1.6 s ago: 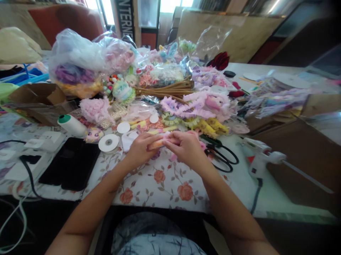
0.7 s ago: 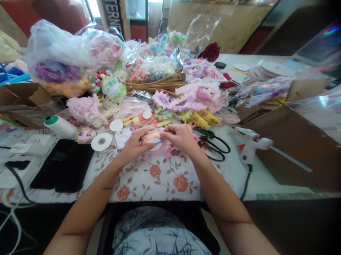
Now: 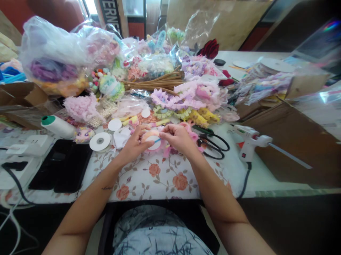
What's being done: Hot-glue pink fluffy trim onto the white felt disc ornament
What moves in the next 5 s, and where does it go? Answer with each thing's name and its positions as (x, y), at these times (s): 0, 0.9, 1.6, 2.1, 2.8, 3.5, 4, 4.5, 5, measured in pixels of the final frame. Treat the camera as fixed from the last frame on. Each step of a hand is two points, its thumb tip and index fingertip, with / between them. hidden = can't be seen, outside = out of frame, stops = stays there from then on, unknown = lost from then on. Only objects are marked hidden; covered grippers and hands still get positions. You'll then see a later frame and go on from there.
white felt disc ornament with pink fluffy trim: (152, 140) (153, 139) (153, 136) (157, 133) (156, 134) (156, 138) (154, 141) stops
left hand: (154, 142)/(150, 131) (155, 141)/(149, 130) (153, 136)/(146, 126) (153, 138)/(152, 124) (152, 138)/(146, 118) (155, 141)/(155, 127) (154, 142)/(155, 131) stops
right hand: (160, 134)/(163, 137) (159, 132)/(165, 130) (155, 137)/(156, 129) (159, 133)/(160, 131) (159, 135)/(159, 129) (157, 138)/(164, 140) (155, 141)/(157, 136) (155, 143)/(156, 139) (157, 140)/(160, 138)

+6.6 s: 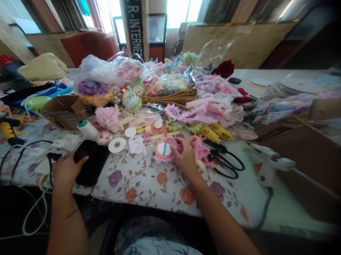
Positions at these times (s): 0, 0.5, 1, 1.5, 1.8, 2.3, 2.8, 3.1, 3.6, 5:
black smartphone: hidden hidden (77, 135) (164, 139) (164, 139) (164, 138) (163, 137) (163, 137) (166, 140) (175, 155)
right hand: (172, 144)/(174, 138) (172, 145)/(172, 140) (176, 144)/(175, 139) (174, 147)/(172, 135) (173, 148)/(173, 134) (172, 146)/(173, 134) (166, 150)/(170, 134) (162, 159)/(162, 139) (175, 143)/(173, 155) (183, 139)/(187, 134)

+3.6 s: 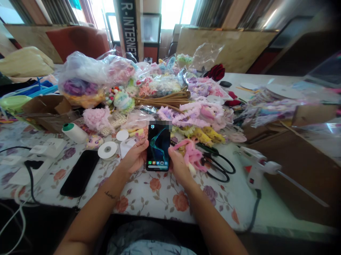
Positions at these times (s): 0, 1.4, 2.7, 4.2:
black smartphone: (158, 146) (167, 162) (166, 158) (167, 159)
left hand: (151, 140)/(155, 138) (163, 153)/(166, 150) (161, 151)/(164, 148) (162, 152)/(167, 146)
right hand: (168, 148)/(167, 161) (176, 144)/(180, 138) (175, 147)/(173, 147) (176, 147)/(175, 141)

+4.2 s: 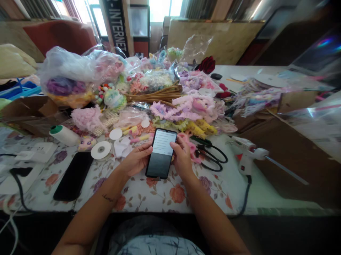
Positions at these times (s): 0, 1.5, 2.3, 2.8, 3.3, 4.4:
black smartphone: (161, 154) (161, 153) (157, 149) (158, 149) (155, 146) (152, 147)
left hand: (155, 147)/(160, 142) (154, 147)/(159, 141) (150, 142)/(155, 137) (150, 142)/(154, 137) (148, 140)/(151, 137) (90, 157)/(69, 147)

